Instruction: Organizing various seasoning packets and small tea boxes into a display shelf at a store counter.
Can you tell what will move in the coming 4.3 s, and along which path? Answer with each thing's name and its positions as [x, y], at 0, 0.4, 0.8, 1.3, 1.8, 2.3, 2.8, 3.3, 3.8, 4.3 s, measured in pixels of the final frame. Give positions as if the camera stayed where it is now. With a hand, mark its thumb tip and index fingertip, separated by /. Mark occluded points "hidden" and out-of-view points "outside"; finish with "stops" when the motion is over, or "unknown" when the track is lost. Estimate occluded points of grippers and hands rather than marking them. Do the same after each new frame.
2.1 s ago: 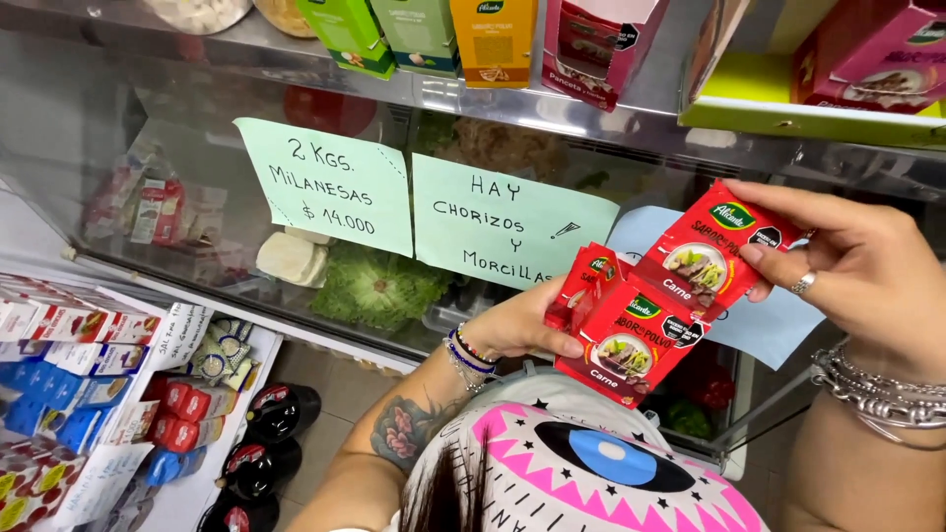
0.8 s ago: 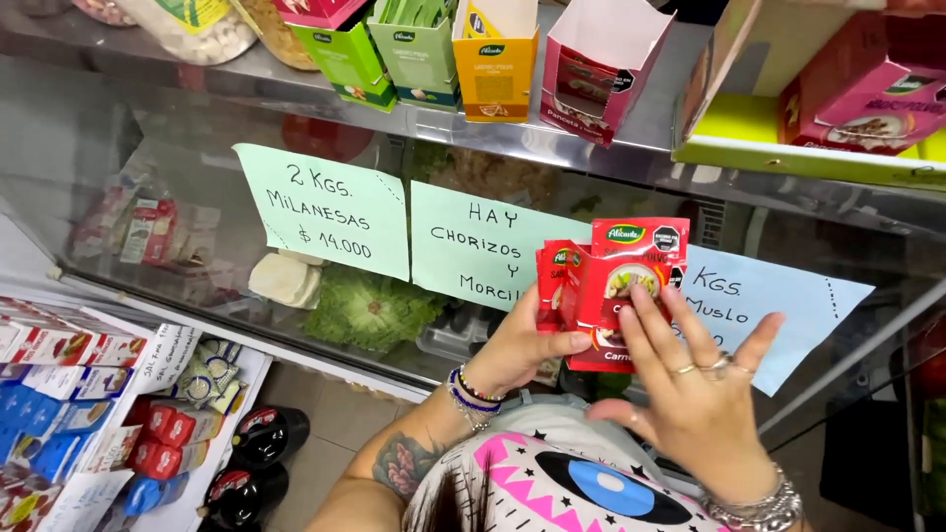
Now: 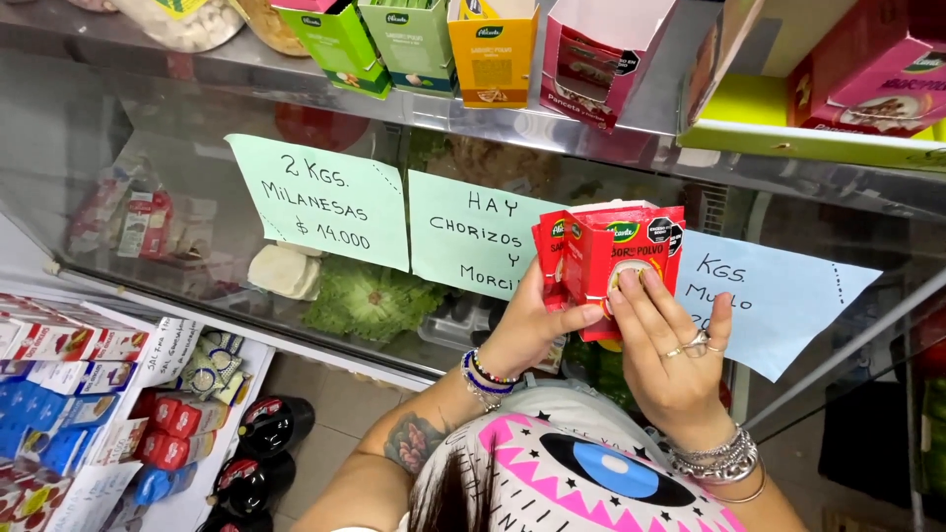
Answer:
red Carne seasoning box: [618, 273] [622, 274] [633, 266] [816, 100] [803, 67] [806, 49] [798, 35] [818, 52] stops
small bunch of red Carne packets: [551, 251] [551, 251] [550, 243] [637, 253] [688, 215] [693, 204] [694, 200] [646, 185] [683, 52] outside
nearly empty pink Panceta box: [594, 62] [594, 62] [594, 62] [594, 62] [594, 62] [594, 62] [594, 62] [594, 62] [596, 43] [619, 86]
left hand: [606, 314]/[585, 242] [597, 317]/[584, 249] [580, 293]/[585, 240] [614, 247]/[640, 248] [644, 208]/[671, 209] [662, 211]/[688, 204] [669, 205]/[688, 195] [632, 203]/[644, 173] [588, 138]/[585, 100] [609, 146]/[593, 115]
right hand: [632, 317]/[612, 292] [632, 313]/[619, 305] [656, 318]/[628, 301] [778, 167]/[773, 170] [771, 135]/[781, 96] [790, 100]/[785, 78] [781, 79]/[761, 79] [777, 163]/[762, 140] [689, 81]/[722, 89] outside

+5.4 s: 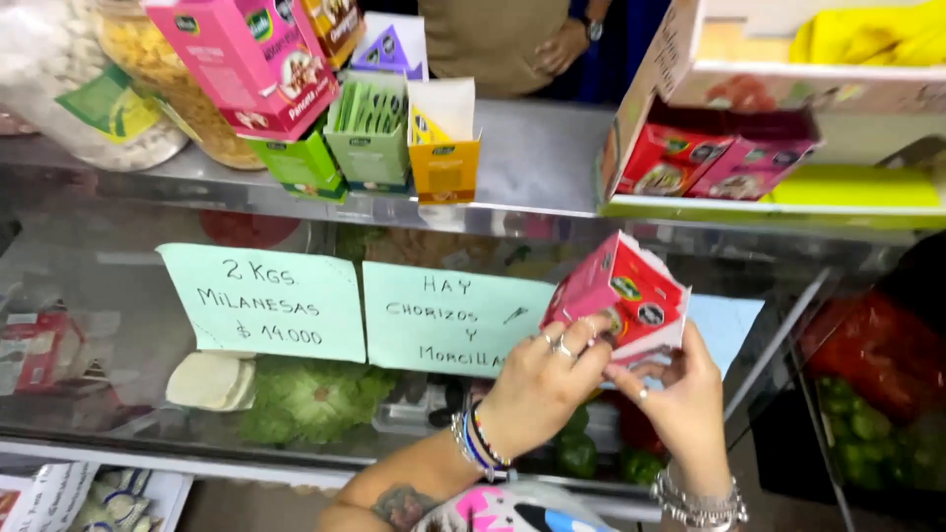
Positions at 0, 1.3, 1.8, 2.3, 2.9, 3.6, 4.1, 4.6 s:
small bunch of red Carne packets: [639, 293] outside outside outside hidden hidden hidden hidden
nearly empty pink Panceta box: [613, 303] outside outside outside hidden hidden hidden hidden
yellow seasoning box: [443, 145] [443, 145] [443, 145] [443, 145] [443, 145] [443, 145] [443, 145] [515, 150]
left hand: [611, 362]/[603, 352] [603, 406]/[601, 394] [589, 407]/[586, 398] [574, 418]/[571, 409] [481, 357]/[475, 374] [269, 216]/[238, 198] [292, 98]/[139, 56] [381, 181]/[374, 157]
right hand: [608, 364]/[645, 311] outside outside outside [793, 281]/[790, 277] [503, 344]/[499, 292] [481, 253]/[495, 207] [516, 170]/[542, 130]

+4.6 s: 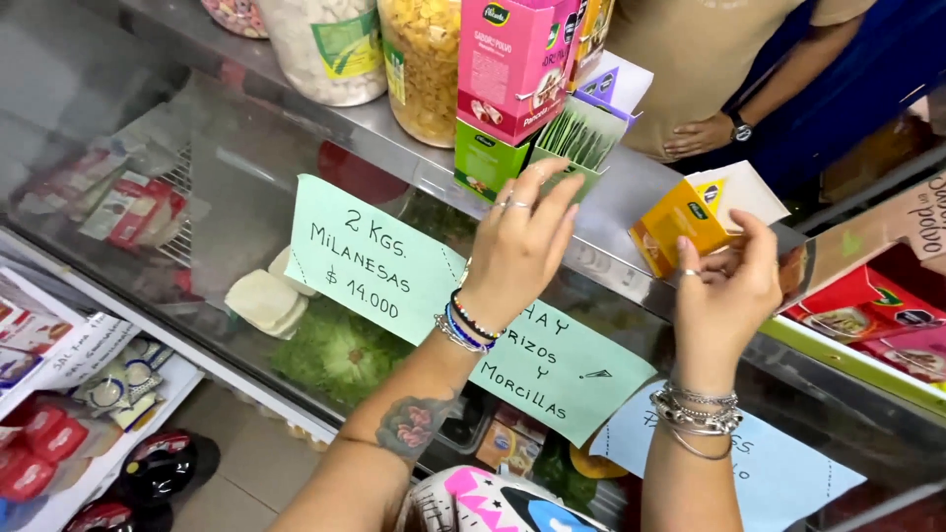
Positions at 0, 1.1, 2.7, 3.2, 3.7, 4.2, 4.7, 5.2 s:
pale green seasoning box: [573, 145] [651, 280] [731, 485] [759, 503] [774, 518] [773, 480] [763, 495] [765, 499]
green Verdura packet: hidden hidden [757, 496] outside [812, 512] [842, 528] [810, 514] [868, 460]
left hand: [574, 203]/[581, 178] [652, 345]/[597, 228] outside/[709, 474] outside/[760, 499] outside/[780, 487] [751, 496]/[786, 465] [753, 525]/[783, 458] outside/[748, 458]
right hand: [688, 238]/[741, 213] [610, 334]/[712, 303] unknown

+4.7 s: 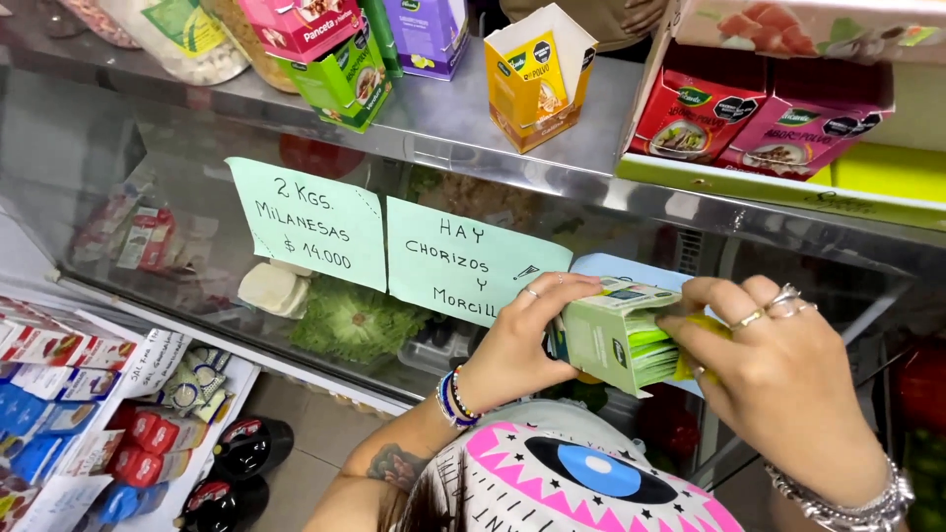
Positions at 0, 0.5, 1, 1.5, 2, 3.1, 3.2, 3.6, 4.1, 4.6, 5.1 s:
pale green seasoning box: [621, 335] [631, 340] [610, 342] [514, 340] [475, 354] [418, 361] [423, 366] [429, 389] [409, 349] [393, 299] [401, 297]
yellow cloth: [695, 343] [802, 281] [831, 301] [622, 335] [552, 350] [461, 110] stops
green Verdura packet: [647, 338] [684, 273] [714, 253] [590, 262] [433, 302] [380, 297] [385, 302] [385, 329] [366, 310] [360, 260] [373, 250]
green Verdura packet: hidden hidden hidden hidden hidden hidden hidden [449, 380] [468, 259] [471, 105] [444, 89]
left hand: [597, 360]/[602, 290] [596, 392]/[598, 304] [576, 392]/[580, 306] [500, 402]/[494, 320] [469, 427]/[449, 330] [400, 402]/[376, 324] [408, 402]/[380, 328] [420, 428]/[389, 355] [405, 401]/[379, 329] [382, 346]/[363, 282] [383, 338]/[370, 271]
right hand: [701, 340]/[678, 326] [745, 260]/[744, 257] [782, 259]/[778, 254] [614, 294]/[619, 314] [505, 327]/[512, 321] [417, 344]/[413, 341] [431, 370]/[422, 368] [439, 398]/[414, 382] [476, 256]/[480, 251] [465, 120]/[486, 114] [445, 149]/[467, 133]

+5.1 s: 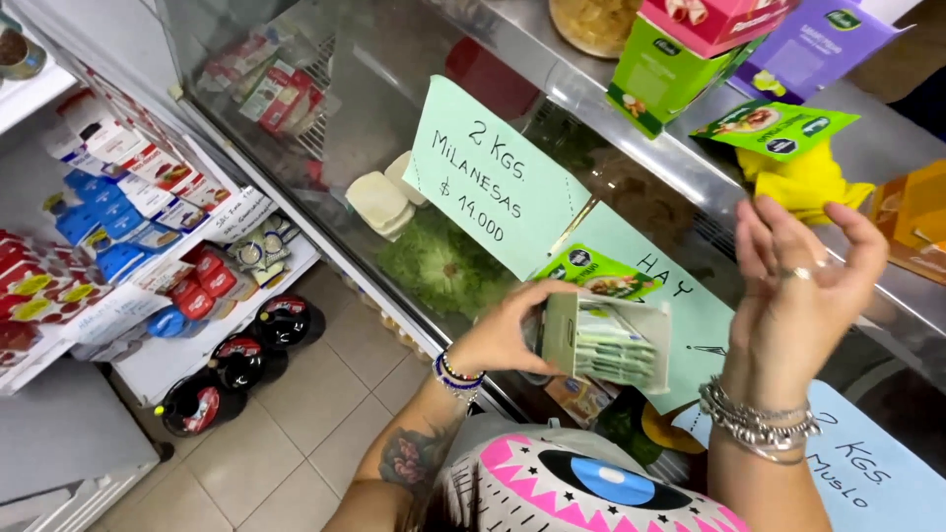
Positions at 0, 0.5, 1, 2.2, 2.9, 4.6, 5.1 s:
pale green seasoning box: [606, 340] [630, 335] [601, 278] outside outside hidden hidden
green Verdura packet: [596, 273] [774, 225] [747, 117] stops
full pink Panceta box: [717, 21] [717, 21] [717, 21] [717, 21] [717, 21] outside [918, 16]
left hand: [565, 373]/[579, 293] [597, 349]/[616, 278] [581, 326]/[575, 265] outside outside outside [817, 108]/[736, 74]
right hand: [780, 223]/[822, 217] [762, 251]/[782, 249] [709, 178]/[715, 195] outside unknown

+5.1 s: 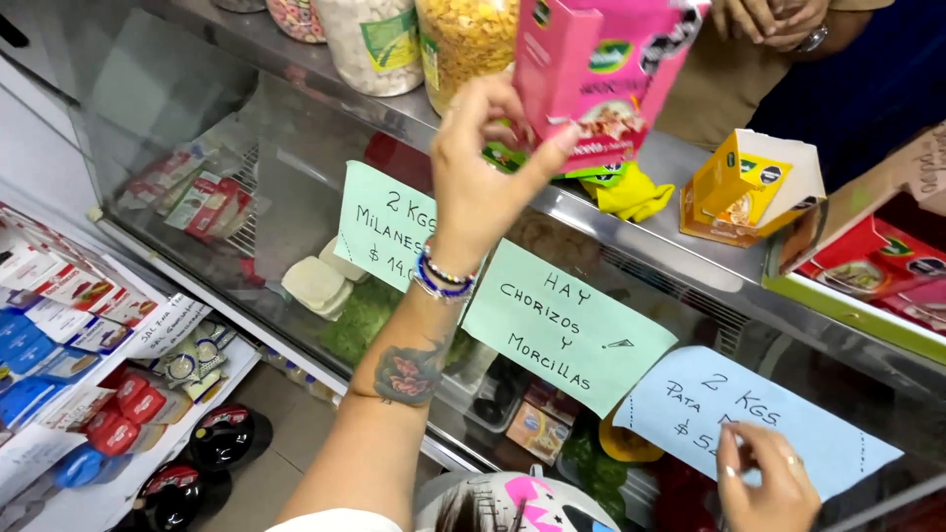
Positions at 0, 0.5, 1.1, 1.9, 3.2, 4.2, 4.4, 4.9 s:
yellow seasoning box: [748, 188] [732, 200] [751, 451] [634, 469] [591, 377] [619, 314] [580, 260] [499, 116]
full pink Panceta box: [603, 77] [656, 150] [744, 241] [504, 359] hidden hidden hidden outside
bright green Verdura box: [506, 154] [506, 154] [506, 154] [506, 154] [506, 154] [461, 139] [419, 179] [414, 206]
left hand: [569, 131]/[529, 121] [647, 203]/[602, 217] [716, 295]/[666, 289] [485, 385]/[470, 341] outside [459, 159]/[438, 141] [406, 188]/[402, 176] [404, 211]/[392, 175]
right hand: [728, 432]/[724, 433] [682, 238]/[702, 246] [710, 493]/[732, 490] [630, 512]/[629, 500] [584, 428]/[581, 419] [600, 365]/[606, 362] [573, 316]/[570, 305] [483, 160]/[517, 131]

